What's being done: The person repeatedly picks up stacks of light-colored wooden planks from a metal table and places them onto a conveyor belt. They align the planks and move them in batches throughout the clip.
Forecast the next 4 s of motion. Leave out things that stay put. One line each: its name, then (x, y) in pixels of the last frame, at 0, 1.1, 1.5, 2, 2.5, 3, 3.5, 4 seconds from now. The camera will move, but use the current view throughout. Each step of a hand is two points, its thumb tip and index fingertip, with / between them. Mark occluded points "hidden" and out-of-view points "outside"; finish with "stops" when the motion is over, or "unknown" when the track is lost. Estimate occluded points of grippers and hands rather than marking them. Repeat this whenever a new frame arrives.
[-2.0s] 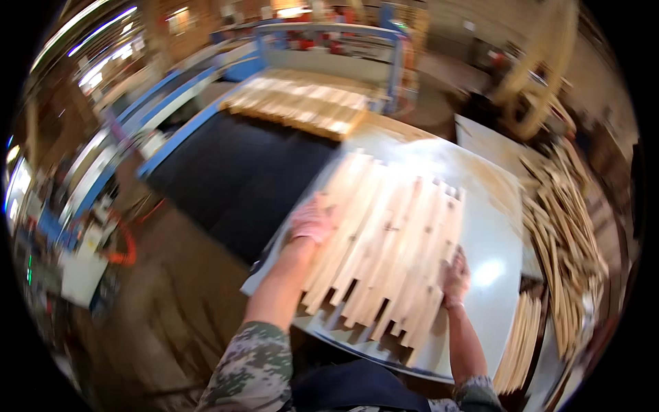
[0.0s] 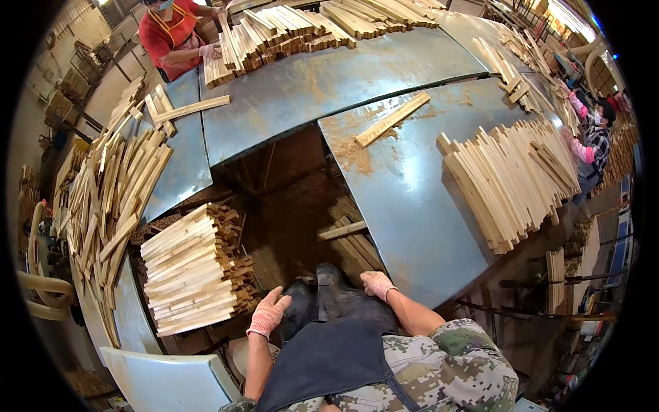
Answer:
small bunch of wooden strips: hidden hidden (260, 22) (260, 22) (260, 22) (264, 34) (370, 90) (392, 93)
left hand: (290, 297)/(279, 288) (251, 211)/(250, 209) (241, 198)/(240, 198) (247, 166)/(244, 174) (260, 132)/(256, 142) (261, 129)/(258, 140) (276, 123)/(274, 129) (274, 117)/(271, 124)
right hand: (363, 275)/(361, 282) (343, 243)/(344, 248) (330, 203)/(334, 209) (301, 131)/(305, 134) (271, 36)/(279, 26) (274, 50)/(278, 51) (379, 120)/(392, 112) (409, 114)/(415, 111)

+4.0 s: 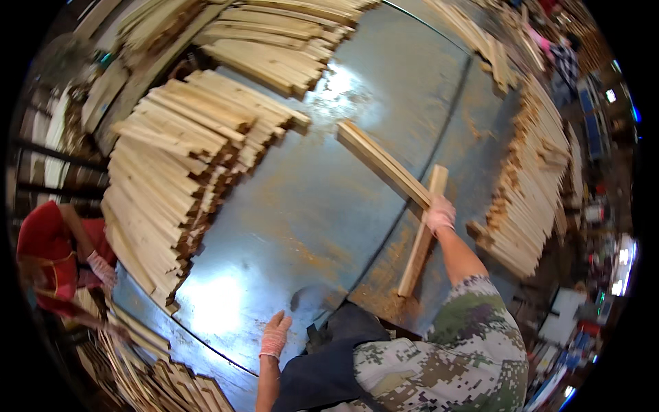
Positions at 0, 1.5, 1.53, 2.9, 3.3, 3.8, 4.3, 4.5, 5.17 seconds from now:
flat batch of pale wooden planks: (165, 154) (165, 154) (165, 154) (165, 154) (165, 154) (184, 155) (185, 162) (200, 174) (228, 198)
small bunch of wooden strips: (386, 165) hidden hidden (381, 146) stops
small bunch of wooden strips: (154, 139) (266, 397) (269, 404) hidden hidden hidden hidden hidden hidden
left hand: (290, 318)/(283, 311) (305, 354)/(302, 345) (305, 360)/(304, 351) (288, 355)/(284, 348) (210, 280)/(198, 276) (168, 219)/(156, 220) (165, 202)/(153, 211) (187, 223)/(168, 230) (215, 252)/(213, 250)
right hand: (431, 212)/(433, 199) (304, 371)/(289, 364) (302, 378)/(287, 373) (281, 294)/(280, 274) (245, 138)/(255, 109) (227, 132)/(237, 117) (212, 117)/(222, 117) (236, 133)/(246, 132) (273, 161)/(285, 163)

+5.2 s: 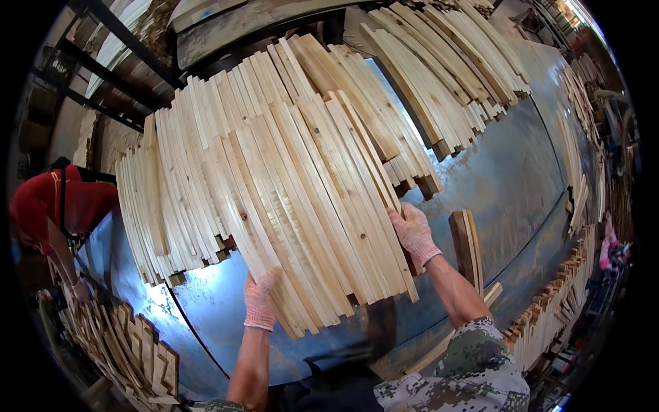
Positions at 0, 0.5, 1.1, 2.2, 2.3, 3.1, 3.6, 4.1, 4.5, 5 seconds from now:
flat batch of pale wooden planks: (309, 211) (312, 210) (316, 249) outside outside outside outside outside outside outside
left hand: (272, 272)/(264, 259) (270, 263)/(266, 251) (281, 313)/(270, 294) outside outside outside outside outside outside outside
right hand: (387, 210)/(393, 215) (387, 218)/(383, 197) (395, 274)/(392, 255) outside outside outside outside outside outside outside

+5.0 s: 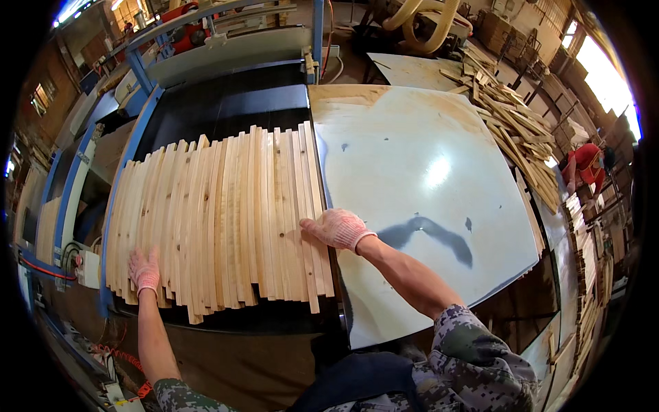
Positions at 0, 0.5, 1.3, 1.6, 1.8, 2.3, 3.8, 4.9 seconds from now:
flat batch of pale wooden planks: (273, 216) (267, 202) (267, 202) (267, 202) (267, 202) (267, 202) hidden hidden
left hand: (152, 251)/(135, 248) (141, 296)/(126, 296) (102, 271)/(81, 264) (102, 275)/(98, 268) (158, 342)/(181, 324) (242, 361)/(242, 364) (383, 324)/(376, 328) (492, 384)/(486, 381)
right hand: (304, 223)/(327, 216) (324, 215)/(329, 196) (344, 210)/(348, 197) (339, 210)/(342, 198) (345, 217)/(348, 206) (327, 293)/(329, 274) (392, 404)/(384, 405) outside

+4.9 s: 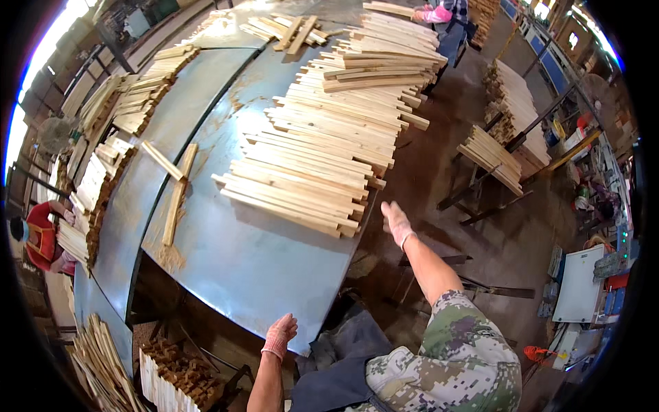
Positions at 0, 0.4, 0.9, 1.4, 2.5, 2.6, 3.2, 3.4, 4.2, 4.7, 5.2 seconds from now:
thick stack of pale wooden planks: (297, 187) (297, 187) (298, 194) (289, 204) (284, 285) (288, 286) (286, 293) (289, 301) (285, 341) outside outside
left hand: (288, 316)/(290, 315) (300, 230)/(291, 234) (274, 233)/(270, 239) (265, 245)/(265, 252) (270, 326)/(264, 319) (272, 327)/(265, 321) (246, 322)/(243, 317) (253, 329)/(265, 320) (273, 373)/(290, 362) outside outside
right hand: (385, 204)/(390, 205) (395, 156)/(395, 161) (370, 201)/(371, 203) (363, 171)/(366, 167) (338, 266)/(340, 264) (337, 268)/(342, 260) (332, 257)/(335, 239) (340, 271)/(342, 253) (328, 295)/(325, 296) (213, 385)/(218, 384) outside

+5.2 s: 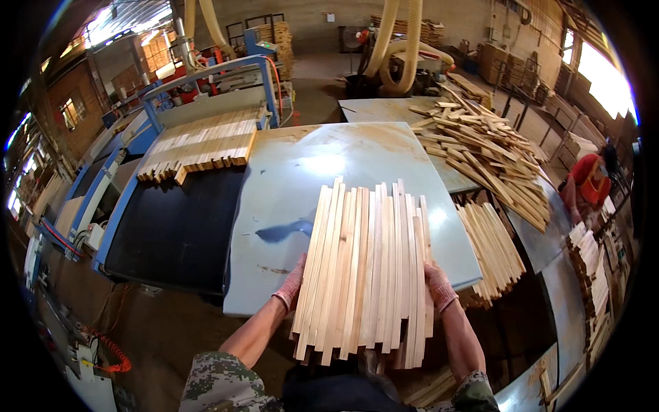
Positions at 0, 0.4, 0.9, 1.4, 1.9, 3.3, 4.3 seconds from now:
thick stack of pale wooden planks: (366, 270) (337, 212) (337, 211) (332, 215) stops
left hand: (306, 252)/(323, 263) (274, 211)/(292, 220) (268, 227)/(266, 219) (264, 234)/(255, 231) (273, 244)/(259, 234) (274, 243)/(259, 234) unknown
right hand: (422, 264)/(417, 258) (377, 203)/(375, 204) (378, 202)/(384, 205) (389, 195)/(387, 190) (392, 193)/(394, 187) stops

